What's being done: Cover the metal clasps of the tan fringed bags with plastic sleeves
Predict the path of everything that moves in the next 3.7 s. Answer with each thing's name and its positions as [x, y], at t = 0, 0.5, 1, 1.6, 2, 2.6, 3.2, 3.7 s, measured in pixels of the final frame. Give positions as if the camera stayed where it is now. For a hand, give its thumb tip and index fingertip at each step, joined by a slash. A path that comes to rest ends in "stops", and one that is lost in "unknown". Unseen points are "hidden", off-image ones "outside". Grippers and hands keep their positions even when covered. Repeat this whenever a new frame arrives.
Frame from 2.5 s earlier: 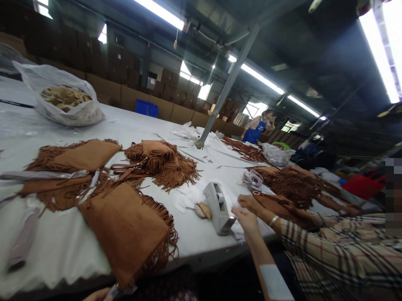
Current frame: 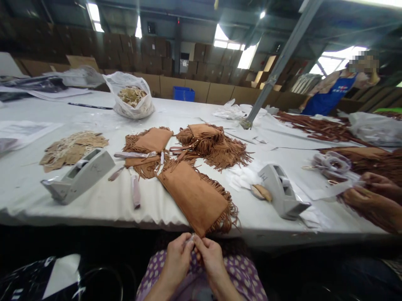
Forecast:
translucent plastic sleeve: [190, 241] [194, 240] [196, 244] [196, 243] [192, 244] [191, 243] [202, 250] [188, 253]
left hand: [194, 238]/[197, 243] [194, 242]/[197, 232] [200, 237]/[198, 242] [196, 238]/[196, 237] [193, 241]/[195, 237] unknown
right hand: [195, 235]/[196, 249] [197, 234]/[198, 249] [198, 240]/[198, 246] [209, 247]/[205, 240] [199, 244]/[202, 230] [194, 245]/[203, 225] [200, 223]/[200, 213] [236, 212]/[229, 207]

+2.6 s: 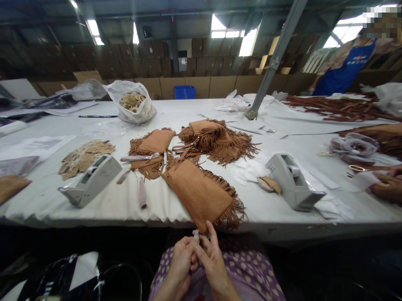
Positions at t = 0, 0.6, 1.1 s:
translucent plastic sleeve: [196, 239] [207, 246] [193, 249]
right hand: [197, 241]/[208, 221] [203, 219]/[205, 210] [240, 207]/[233, 202]

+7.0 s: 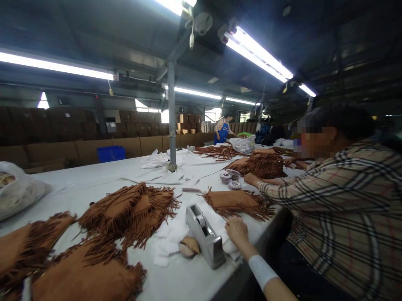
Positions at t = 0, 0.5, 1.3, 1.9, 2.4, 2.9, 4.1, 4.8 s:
translucent plastic sleeve: [224, 227] [181, 280] outside outside outside outside outside hidden
right hand: [225, 222]/[225, 223] [182, 266]/[183, 265] outside outside/[140, 300] outside outside outside outside

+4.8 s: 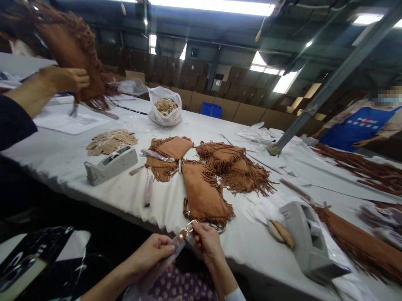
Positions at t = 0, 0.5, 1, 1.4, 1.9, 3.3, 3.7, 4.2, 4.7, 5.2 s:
translucent plastic sleeve: [162, 263] [169, 253] [178, 248] [192, 237] [181, 252] [178, 256] [178, 253] [188, 235] stops
left hand: [178, 245]/[175, 254] [182, 236]/[176, 241] [190, 233]/[183, 237] [201, 226]/[196, 225] [195, 229]/[191, 232] [194, 232]/[193, 245] [193, 233]/[190, 238] [190, 231]/[191, 239] [188, 232]/[192, 237] [190, 238]/[194, 234]
right hand: [192, 219]/[193, 229] [196, 222]/[196, 227] [197, 223]/[196, 228] [200, 225]/[197, 231] [201, 226]/[201, 225] [195, 226]/[194, 234] [189, 229]/[191, 232] [189, 229]/[192, 231] [197, 219]/[194, 230] [192, 225]/[190, 232]

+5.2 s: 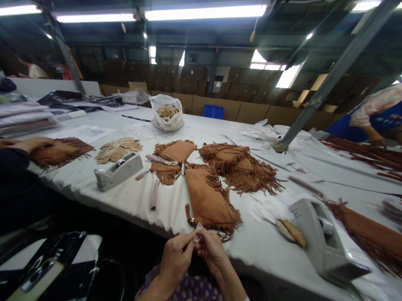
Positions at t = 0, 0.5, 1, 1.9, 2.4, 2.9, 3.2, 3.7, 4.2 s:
translucent plastic sleeve: [197, 237] [192, 250] [203, 240] hidden hidden [200, 246] [201, 242] stops
piece of clear tape: hidden hidden hidden [366, 263] [370, 272] [360, 297] [250, 268] [200, 241] [198, 241]
left hand: [195, 239]/[199, 235] [180, 268]/[186, 252] [202, 233]/[202, 231] unknown
right hand: [197, 226]/[195, 233] [201, 226]/[203, 234] [205, 225]/[204, 235] [382, 257]/[369, 260] [383, 272]/[372, 274] [368, 300]/outside [255, 269]/[251, 273] [201, 238]/[202, 252] unknown

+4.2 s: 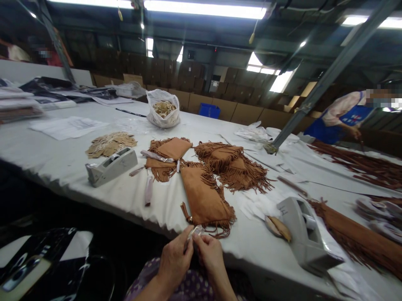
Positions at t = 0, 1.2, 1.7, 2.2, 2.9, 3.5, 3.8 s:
tan fringed bag: [205, 196] [205, 197] [205, 197] [205, 197] [206, 198] [211, 198] [214, 199]
translucent plastic sleeve: [193, 235] [194, 236] [187, 250] [186, 264] [190, 262] [196, 256] [211, 257]
left hand: [191, 240]/[193, 227] [193, 235]/[194, 240] [194, 234]/[189, 234] unknown

